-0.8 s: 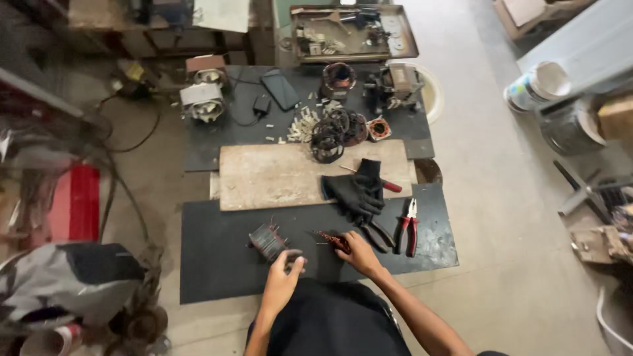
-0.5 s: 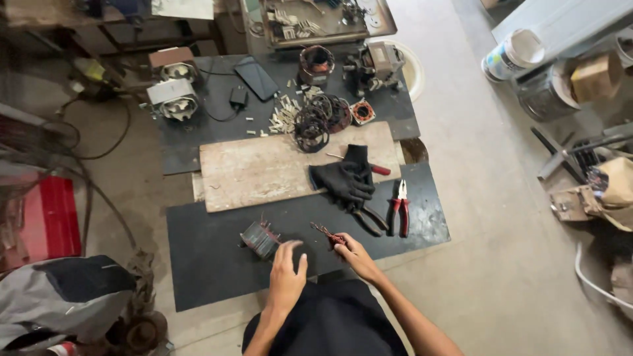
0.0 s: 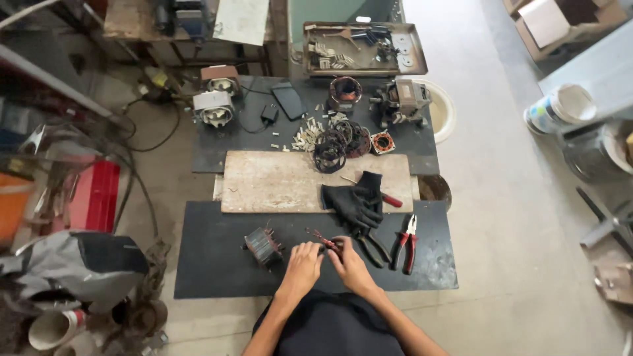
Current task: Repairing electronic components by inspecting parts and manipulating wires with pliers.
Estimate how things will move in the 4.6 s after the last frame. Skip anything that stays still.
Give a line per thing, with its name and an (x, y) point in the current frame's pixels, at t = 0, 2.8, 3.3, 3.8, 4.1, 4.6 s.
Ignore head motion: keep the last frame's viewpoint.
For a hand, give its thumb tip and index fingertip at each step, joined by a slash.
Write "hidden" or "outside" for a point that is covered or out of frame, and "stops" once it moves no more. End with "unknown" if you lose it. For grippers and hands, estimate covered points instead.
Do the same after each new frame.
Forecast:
coiled copper wire bundle: (331, 245) hidden (312, 252) (306, 261) (301, 266) (294, 276)

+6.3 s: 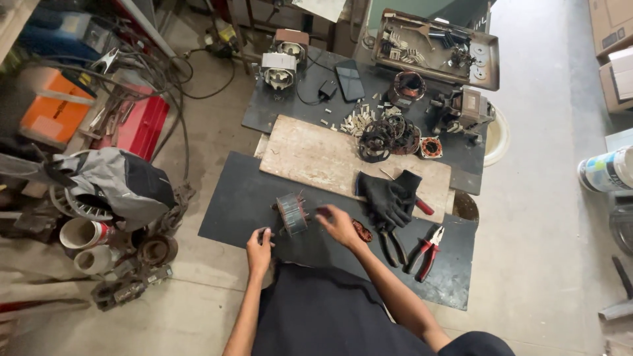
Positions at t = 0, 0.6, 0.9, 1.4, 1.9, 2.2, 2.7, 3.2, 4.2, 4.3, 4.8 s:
left hand: (268, 229)/(268, 227) (277, 237)/(275, 230) (283, 234)/(280, 226) (275, 238)/(274, 234) (281, 220)/(285, 218) (275, 218)/(274, 215) (282, 236)/(278, 232) (273, 231)/(273, 230) (271, 231)/(271, 223) (278, 237)/(275, 228) (280, 235)/(277, 229)
right hand: (319, 219)/(320, 208) (318, 218)/(322, 215) (310, 218)/(311, 215) (312, 221)/(314, 213) (306, 222)/(308, 216) (317, 221)/(320, 219) (308, 218)/(310, 214) (312, 218)/(313, 211) (313, 216)/(317, 214) (310, 213)/(313, 211) (308, 214)/(306, 212)

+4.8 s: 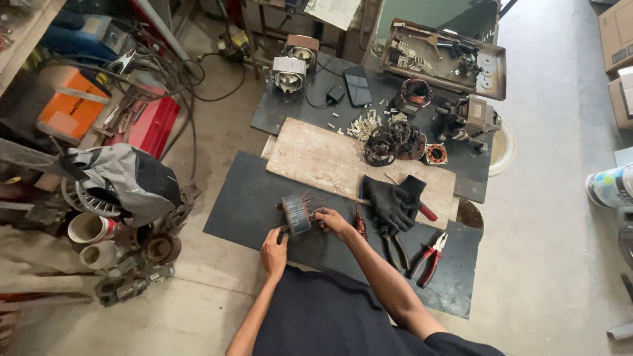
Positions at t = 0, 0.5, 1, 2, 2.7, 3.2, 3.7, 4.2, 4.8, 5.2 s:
left hand: (286, 233)/(283, 228) (279, 231)/(277, 229) (288, 217)/(289, 213) (283, 232)/(284, 226) (281, 238)/(280, 238) (288, 215)/(289, 211) (279, 229)/(277, 222) (282, 235)/(280, 232) (285, 217)/(284, 213) (290, 220)/(290, 216)
right hand: (314, 215)/(312, 212) (316, 218)/(318, 216) (319, 221)/(321, 219) (308, 212)/(312, 211) (327, 216)/(330, 215) (314, 222)/(315, 216) (314, 214)/(317, 212) (304, 215)/(305, 210) (312, 221)/(314, 213) (313, 225)/(318, 221)

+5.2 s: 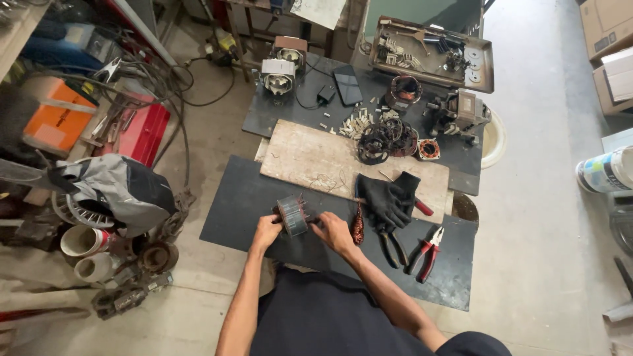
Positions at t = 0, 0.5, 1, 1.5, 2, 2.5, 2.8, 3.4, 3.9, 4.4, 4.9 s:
coiled copper wire bundle: (358, 226) (358, 226) (358, 226) (358, 226) (358, 226) (358, 226) (358, 226) (358, 226) (358, 226) (370, 216) outside
left hand: (288, 221)/(288, 217) (286, 221)/(287, 218) (282, 236)/(275, 228) (277, 237)/(273, 232) (270, 229)/(268, 225) (277, 232)/(276, 230) (278, 217)/(275, 215) (284, 214)/(284, 214) (281, 219)/(278, 215) (265, 234)/(258, 230) (376, 233)/(370, 199)
right hand: (311, 225)/(316, 221) (308, 223)/(313, 221) (309, 214)/(310, 212) (305, 214)/(305, 212) (305, 214)/(306, 211) (305, 213)/(307, 208) (312, 211)/(317, 207) (306, 224)/(309, 217) (322, 218)/(325, 215) (349, 225)/(366, 217) outside

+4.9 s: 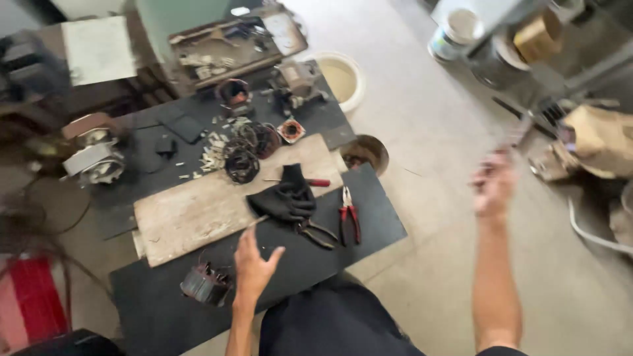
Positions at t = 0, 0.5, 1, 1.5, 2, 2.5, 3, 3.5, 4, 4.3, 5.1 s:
coiled copper wire bundle: (490, 170) (567, 155) outside outside outside outside outside outside outside outside outside
left hand: (281, 248)/(254, 224) (365, 260)/(358, 271) (444, 212)/(431, 230) (608, 171)/(592, 167) (626, 77)/(628, 76) (619, 93)/(612, 98) outside outside outside (631, 211)/outside (579, 222)/(581, 218)

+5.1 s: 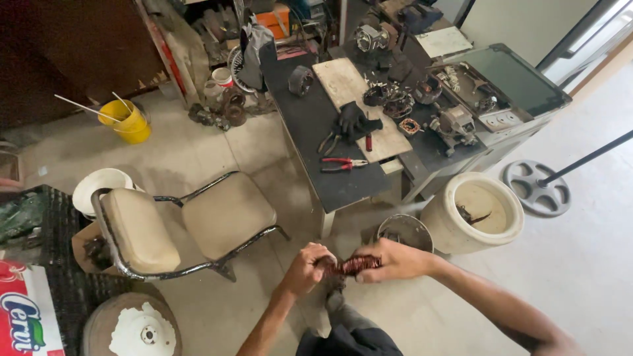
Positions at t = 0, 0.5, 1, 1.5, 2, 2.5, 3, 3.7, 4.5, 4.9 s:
coiled copper wire bundle: (358, 264) (365, 168) (372, 175) (367, 159) (327, 110) (331, 89) (327, 86) (324, 96) (310, 96) hidden
left hand: (333, 261)/(337, 265) (341, 200)/(341, 208) (350, 171)/(355, 173) (343, 151)/(346, 154) (324, 112)/(324, 115) (320, 102)/(316, 109) (317, 97)/(315, 104) (313, 100)/(314, 101) (298, 95)/(301, 100) (308, 101)/(308, 101)
right hand: (355, 274)/(358, 273) (367, 184)/(373, 182) (375, 178)/(383, 177) (367, 161)/(371, 163) (331, 109)/(331, 113) (327, 92)/(330, 99) (323, 87)/(326, 95) (320, 93)/(327, 106) (314, 96)/(309, 97) (320, 103)/(320, 108)

